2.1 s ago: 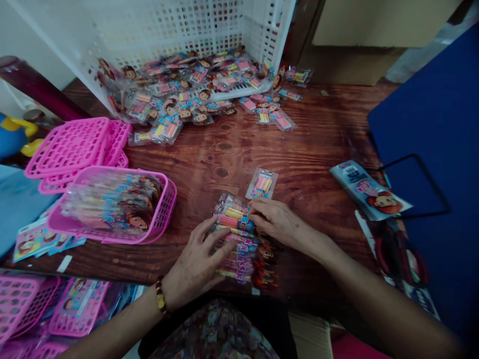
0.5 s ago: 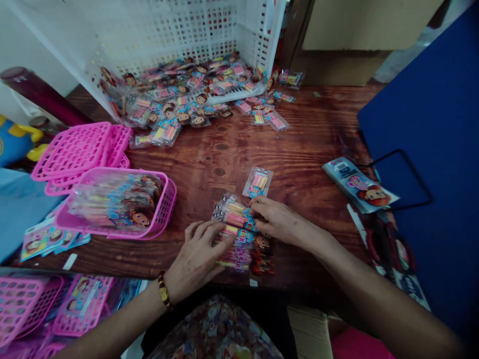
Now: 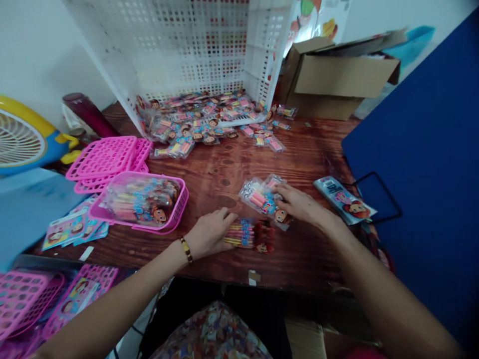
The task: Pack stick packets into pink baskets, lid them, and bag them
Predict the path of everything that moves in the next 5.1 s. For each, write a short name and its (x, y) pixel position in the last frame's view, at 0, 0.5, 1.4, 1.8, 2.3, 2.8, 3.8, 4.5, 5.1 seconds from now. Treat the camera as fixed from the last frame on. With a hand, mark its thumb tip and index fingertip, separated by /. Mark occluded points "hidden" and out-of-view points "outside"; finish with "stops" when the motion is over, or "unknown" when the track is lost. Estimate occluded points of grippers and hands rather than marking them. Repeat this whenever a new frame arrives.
pink plastic basket: (140, 202) (140, 202) (150, 224) (208, 231) (213, 227) stops
thick stack of stick packets: (247, 235) (245, 236) (257, 224) (228, 228) (205, 229) (211, 230) (210, 232) (210, 234) (212, 230)
single stick packet: hidden hidden hidden hidden hidden hidden (236, 193) (233, 212) hidden
left hand: (230, 244)/(236, 219) (234, 246)/(233, 218) (118, 210)/(120, 198) (200, 270)/(181, 235) (192, 250)/(190, 228) (203, 243)/(208, 222) (204, 240)/(210, 219) (203, 247)/(210, 225) (209, 244)/(211, 222)
right hand: (279, 200)/(272, 193) (242, 241)/(240, 224) (252, 226)/(255, 208) (222, 234)/(229, 207) (200, 234)/(215, 208) (222, 204)/(224, 207) (240, 186)/(234, 185) (230, 224)/(227, 221) (226, 212)/(211, 203)

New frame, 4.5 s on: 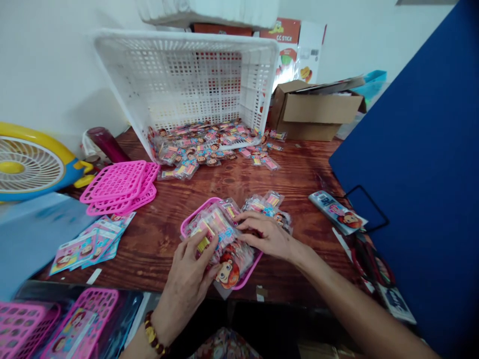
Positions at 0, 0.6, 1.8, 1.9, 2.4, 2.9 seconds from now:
thick stack of stick packets: (221, 247) (222, 245) (227, 239) stops
left hand: (215, 261)/(221, 239) (220, 257)/(222, 236) (228, 254)/(231, 228) (226, 254)/(228, 227) stops
right hand: (239, 236)/(236, 235) (234, 227)/(219, 219) (236, 226)/(226, 221) (236, 223)/(227, 218) (229, 233)/(225, 225) (220, 217)/(215, 213)

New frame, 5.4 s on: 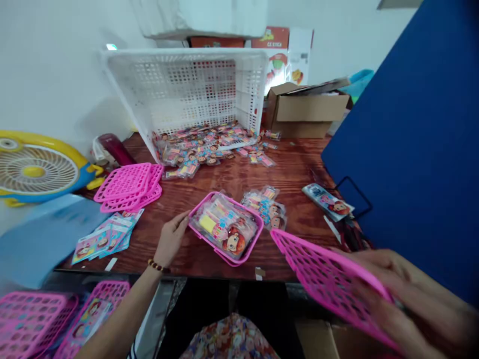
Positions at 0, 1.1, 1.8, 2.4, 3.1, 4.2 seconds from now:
pink plastic basket: (225, 228) (239, 242) (246, 241) (246, 242) (243, 239) (252, 242)
pink perforated lid: hidden (259, 234) (247, 235) (246, 237) (243, 236) (251, 236)
left hand: (191, 216)/(194, 213) (212, 207)/(220, 203) (227, 214)/(223, 204) (222, 213)/(222, 204) (222, 214)/(223, 208) (246, 231)/(247, 215)

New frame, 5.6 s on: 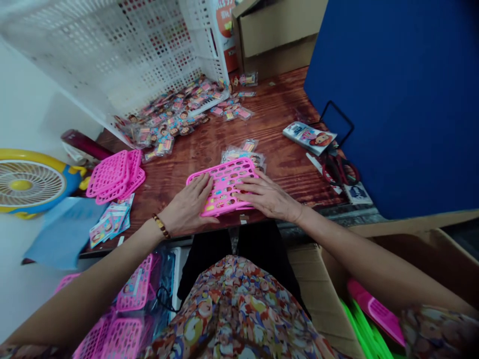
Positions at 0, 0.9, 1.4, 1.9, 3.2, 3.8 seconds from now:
pink plastic basket: (224, 192) (226, 178) (217, 184) (222, 189) (193, 182) (157, 181)
pink perforated lid: (224, 187) (226, 173) (217, 179) (222, 185) (190, 176) (148, 177)
left hand: (219, 225)/(215, 180) (218, 208)/(218, 179) (209, 197)/(213, 179) (210, 202)/(216, 176) (214, 204)/(216, 176) (212, 189)/(207, 172)
right hand: (249, 202)/(234, 198) (248, 203)/(236, 203) (228, 212)/(215, 207) (222, 229)/(210, 217) (181, 163)/(187, 171) (183, 162)/(188, 163)

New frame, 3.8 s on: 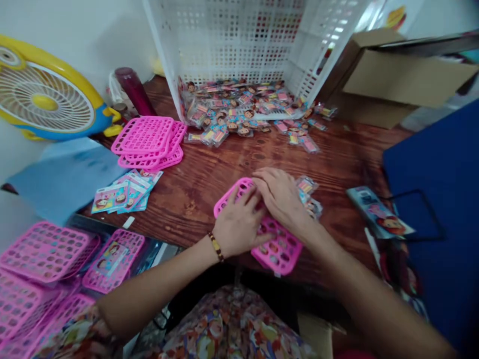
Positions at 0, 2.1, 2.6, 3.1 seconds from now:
pink plastic basket: (258, 229) (179, 218) stops
pink perforated lid: (258, 225) (174, 212) stops
clear plastic bag: hidden (68, 179) (21, 147) (140, 167)
left hand: (275, 234)/(271, 207) (83, 192)/(78, 195) (7, 158)/(31, 166) (153, 175)/(156, 175)

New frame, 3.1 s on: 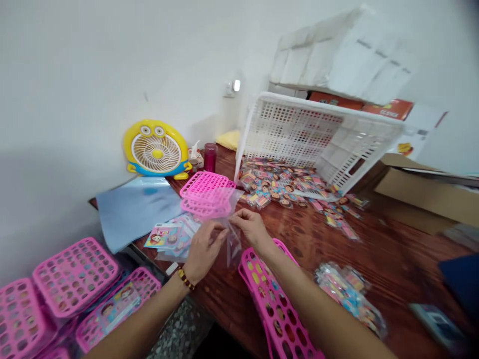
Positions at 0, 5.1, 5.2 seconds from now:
clear plastic bag: (219, 221) (409, 267) (392, 255)
left hand: (228, 231)/(227, 231) (370, 291)/(424, 301) (351, 279)/(394, 286)

